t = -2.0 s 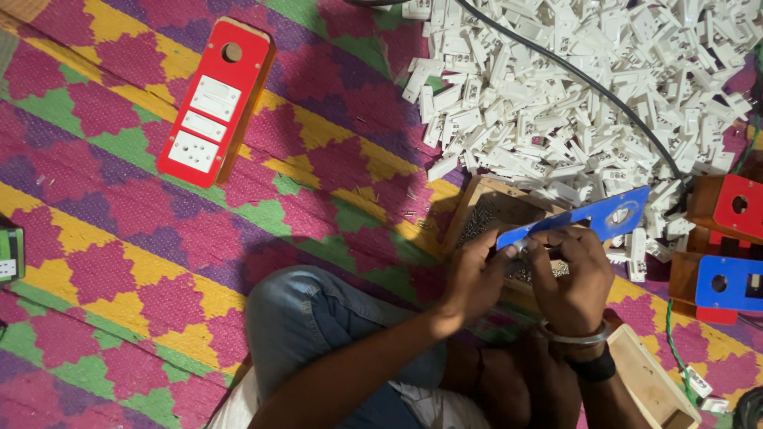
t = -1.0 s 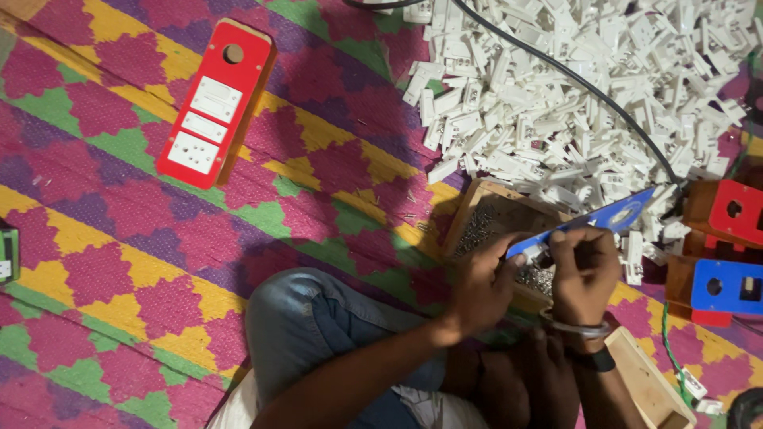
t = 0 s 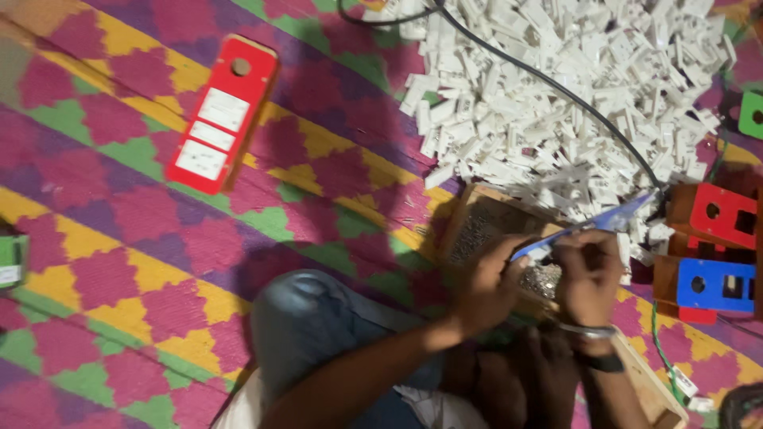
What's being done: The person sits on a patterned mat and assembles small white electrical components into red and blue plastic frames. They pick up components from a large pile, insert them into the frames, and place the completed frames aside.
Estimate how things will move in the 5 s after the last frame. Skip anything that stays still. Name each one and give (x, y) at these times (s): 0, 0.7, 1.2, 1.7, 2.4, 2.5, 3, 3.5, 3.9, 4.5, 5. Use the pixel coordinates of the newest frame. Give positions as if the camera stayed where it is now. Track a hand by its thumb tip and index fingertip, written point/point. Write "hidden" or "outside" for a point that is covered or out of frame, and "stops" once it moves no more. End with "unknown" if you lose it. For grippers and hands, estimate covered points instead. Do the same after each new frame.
blue plastic faceplate: (584, 226) (324, 131) outside (542, 141) (612, 238) (572, 213) (601, 281) (478, 126) (489, 155) stops
two-compartment wooden screw tray: (510, 248) (510, 248) (510, 248) (510, 248) (510, 248) (510, 248) (510, 248) (477, 230) (494, 240) (490, 248) (509, 255)
left hand: (524, 256)/(530, 238) (267, 257)/(287, 213) outside (489, 143)/(492, 128) (512, 223)/(534, 213) (478, 234)/(504, 214) (527, 350)/(591, 277) (423, 198)/(414, 116) (436, 201)/(436, 128) (435, 200)/(437, 120) (439, 211)/(443, 127)
right hand: (568, 246)/(580, 245) (357, 269)/(358, 251) (364, 293)/(346, 252) (403, 318)/(375, 280) (480, 373)/(474, 312) (573, 379)/(558, 322) (630, 293)/(598, 271) (520, 260)/(542, 256) (540, 249)/(560, 242) (526, 262)/(551, 257) (562, 221)/(575, 224)

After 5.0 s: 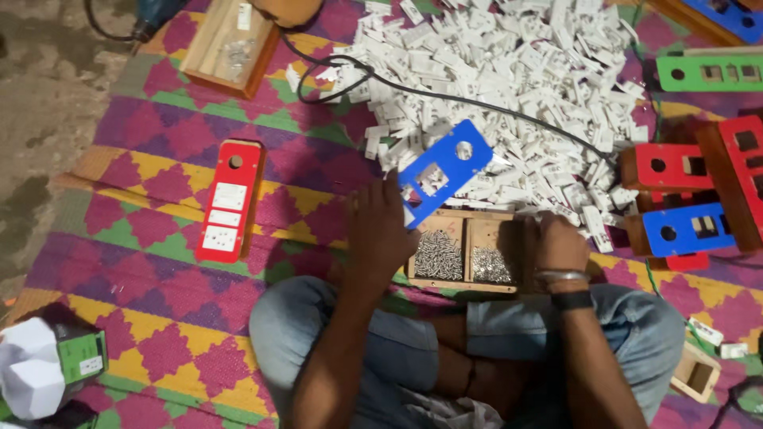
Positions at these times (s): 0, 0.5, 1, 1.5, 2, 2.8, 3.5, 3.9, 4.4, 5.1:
blue plastic faceplate: (434, 176) (466, 198) (498, 224) (476, 201) (466, 188) (485, 206) (482, 213) (487, 209) (465, 184) (478, 200)
two-compartment wooden screw tray: (469, 250) (451, 267) stops
white switch module: hidden hidden (472, 234) (451, 213) (441, 201) (460, 217) (464, 223) (465, 220) (443, 200) (457, 211)
white switch module: hidden hidden hidden hidden hidden (511, 221) (502, 219) (483, 213) (458, 190) (473, 203)
left hand: (412, 231)/(393, 171) (435, 245)/(430, 184) (454, 258)/(463, 202) (439, 243)/(437, 186) (431, 230)/(427, 169) (448, 250)/(449, 188) (451, 254)/(453, 191) (454, 253)/(452, 190) (437, 236)/(425, 174) (445, 242)/(438, 183)
right hand: (523, 214)/(536, 213) (531, 199)/(539, 185) (477, 232)/(484, 221) (539, 206)/(540, 209) (496, 171)/(513, 167) (500, 238)/(514, 211) (500, 229)/(501, 208) (486, 220)/(480, 199) (492, 244)/(496, 238) (486, 246)/(482, 238)

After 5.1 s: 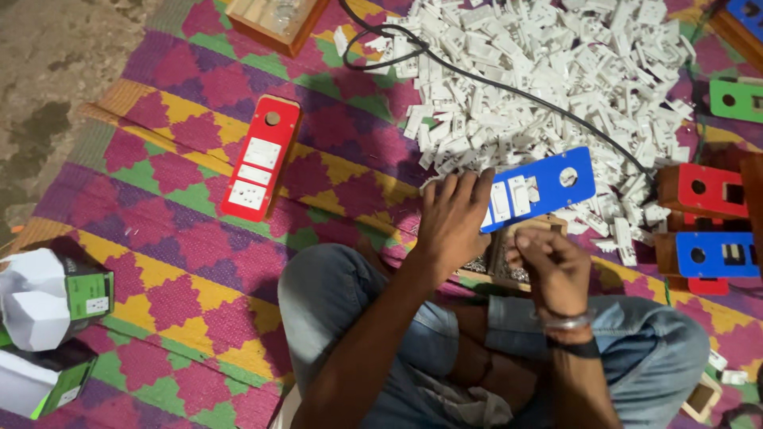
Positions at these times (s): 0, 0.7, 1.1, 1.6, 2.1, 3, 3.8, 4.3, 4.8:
blue plastic faceplate: (525, 193) (516, 180) (517, 184) (515, 190) (514, 189) (527, 189) (511, 184) (528, 203) (521, 208)
left hand: (481, 232)/(488, 170) (478, 226)/(478, 163) (478, 230)/(479, 164) (481, 232)/(482, 167) (481, 232)/(484, 169) (496, 239)/(501, 169) (475, 226)/(484, 160) (493, 237)/(499, 175) (492, 241)/(499, 180)
right hand: (521, 241)/(516, 233) (490, 244)/(495, 242) (482, 249)/(483, 243) (542, 220)/(539, 209) (528, 207)/(534, 209) (531, 206)/(540, 214) (472, 248)/(475, 239) (543, 193)/(541, 188) (531, 194)/(542, 184)

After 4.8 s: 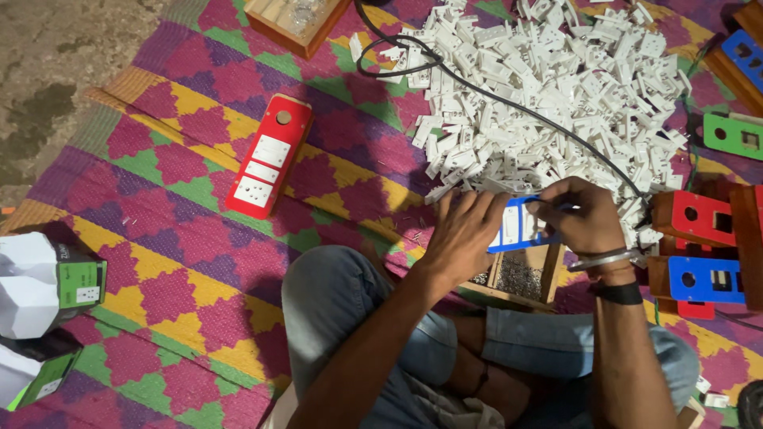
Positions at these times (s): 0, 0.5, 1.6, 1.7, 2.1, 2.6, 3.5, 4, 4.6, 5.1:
blue plastic faceplate: (525, 222) (527, 222) (526, 201) (523, 204) (528, 211) (524, 215) (520, 186) (507, 182) (506, 182) (528, 204)
white switch module: (510, 225) (511, 226) (505, 208) (504, 211) (509, 217) (505, 210) (498, 198) (484, 194) (488, 193) (504, 211)
white switch module: (528, 222) (529, 223) (524, 203) (522, 205) (525, 211) (509, 221) (516, 190) (501, 185) (504, 186) (523, 205)
white switch module: hidden hidden hidden hidden hidden hidden hidden hidden (573, 222) (554, 221)
left hand: (494, 252)/(505, 192) (493, 248)/(506, 194) (486, 239)/(495, 178) (485, 241)/(495, 179) (495, 247)/(500, 184) (497, 250)/(500, 187) (488, 233)/(481, 174) (480, 226)/(470, 167) (477, 228)/(471, 166) (486, 240)/(495, 179)
right hand: (534, 209)/(545, 199) (534, 207)/(541, 192) (529, 264)/(530, 262) (536, 264)/(541, 252) (535, 218)/(535, 212) (525, 208)/(521, 200) (492, 263)/(496, 259) (508, 235)/(508, 238) (580, 218)/(583, 215) (567, 222)/(572, 202)

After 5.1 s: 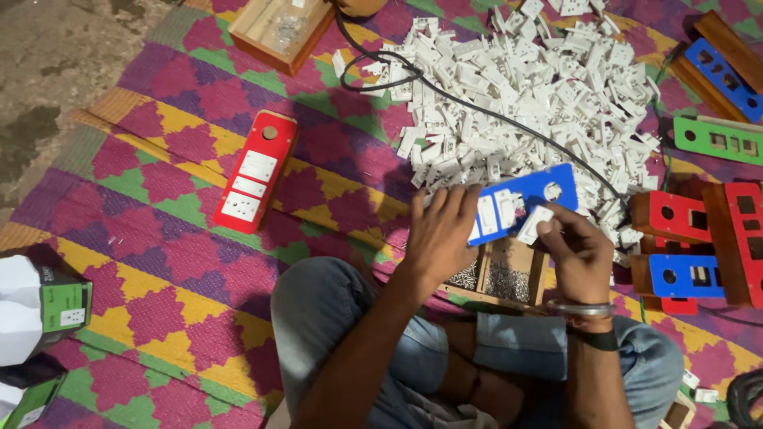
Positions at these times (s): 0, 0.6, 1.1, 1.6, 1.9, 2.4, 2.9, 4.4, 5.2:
blue plastic faceplate: (509, 207) (510, 204) (509, 203) (486, 186) (492, 194) (502, 198) (497, 199) (487, 194) (487, 188)
white switch module: (486, 216) (489, 213) (487, 213) (466, 197) (473, 203) (479, 207) (477, 208) hidden (466, 198)
white switch module: (504, 209) (507, 207) (504, 204) (481, 188) (489, 195) (496, 200) (493, 201) hidden (483, 189)
white switch module: (535, 224) (523, 202) (518, 197) (492, 182) (500, 190) (509, 195) (506, 195) hidden (495, 181)
left hand: (470, 245)/(476, 184) (476, 246)/(476, 184) (475, 243)/(476, 183) (462, 233)/(451, 172) (465, 234)/(458, 175) (468, 242)/(466, 179) (469, 237)/(465, 179) unknown
right hand: (548, 224)/(552, 205) (527, 201)/(535, 194) (519, 202)/(526, 195) (475, 257)/(485, 247) (460, 265)/(462, 259) (528, 234)/(522, 229) (529, 238)/(517, 225) (504, 196)/(507, 206) (504, 193)/(506, 204)

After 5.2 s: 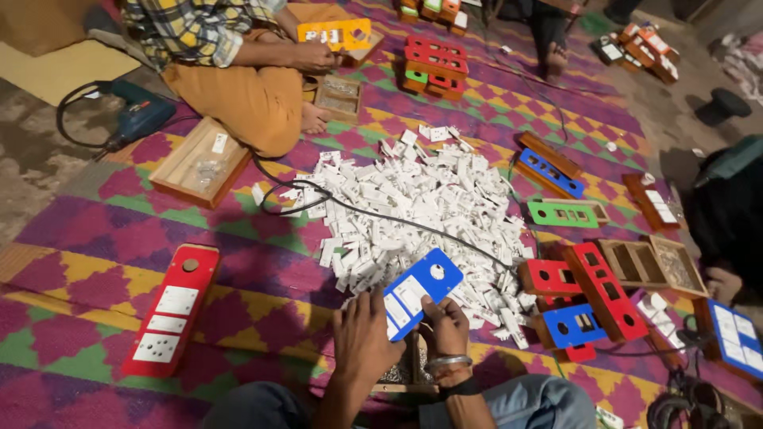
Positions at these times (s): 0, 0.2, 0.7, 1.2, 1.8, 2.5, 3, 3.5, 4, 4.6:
blue plastic faceplate: (411, 298) (408, 295) (399, 290) (395, 291) (402, 298) (417, 312) (411, 313) (418, 325) (421, 312) (406, 355)
white switch module: (396, 311) (394, 309) (385, 302) (381, 303) hidden hidden (388, 319) (392, 321) (397, 323) (389, 373)
white switch module: (408, 300) (405, 297) (396, 292) (393, 292) hidden hidden (403, 312) (408, 313) (413, 315) (402, 357)
white switch module: (416, 292) (413, 290) (405, 284) (402, 285) hidden hidden (415, 308) (419, 309) (425, 309) (411, 347)
left hand: (397, 339)/(378, 286) (393, 339)/(375, 284) (387, 333)/(367, 277) (382, 337)/(365, 278) (385, 336)/(372, 288) (396, 348)/(389, 293) (382, 331)/(384, 290) (390, 362)/(393, 293) (394, 357)/(386, 292) (406, 327)/(396, 330)
right hand: (426, 299)/(431, 308) (426, 301)/(423, 303) (391, 362)/(397, 335) (380, 355)/(375, 337) (431, 328)/(423, 330) (437, 295)/(430, 288) (418, 293)/(419, 279) (421, 304)/(416, 289) (464, 283)/(465, 273) (448, 326)/(438, 339)

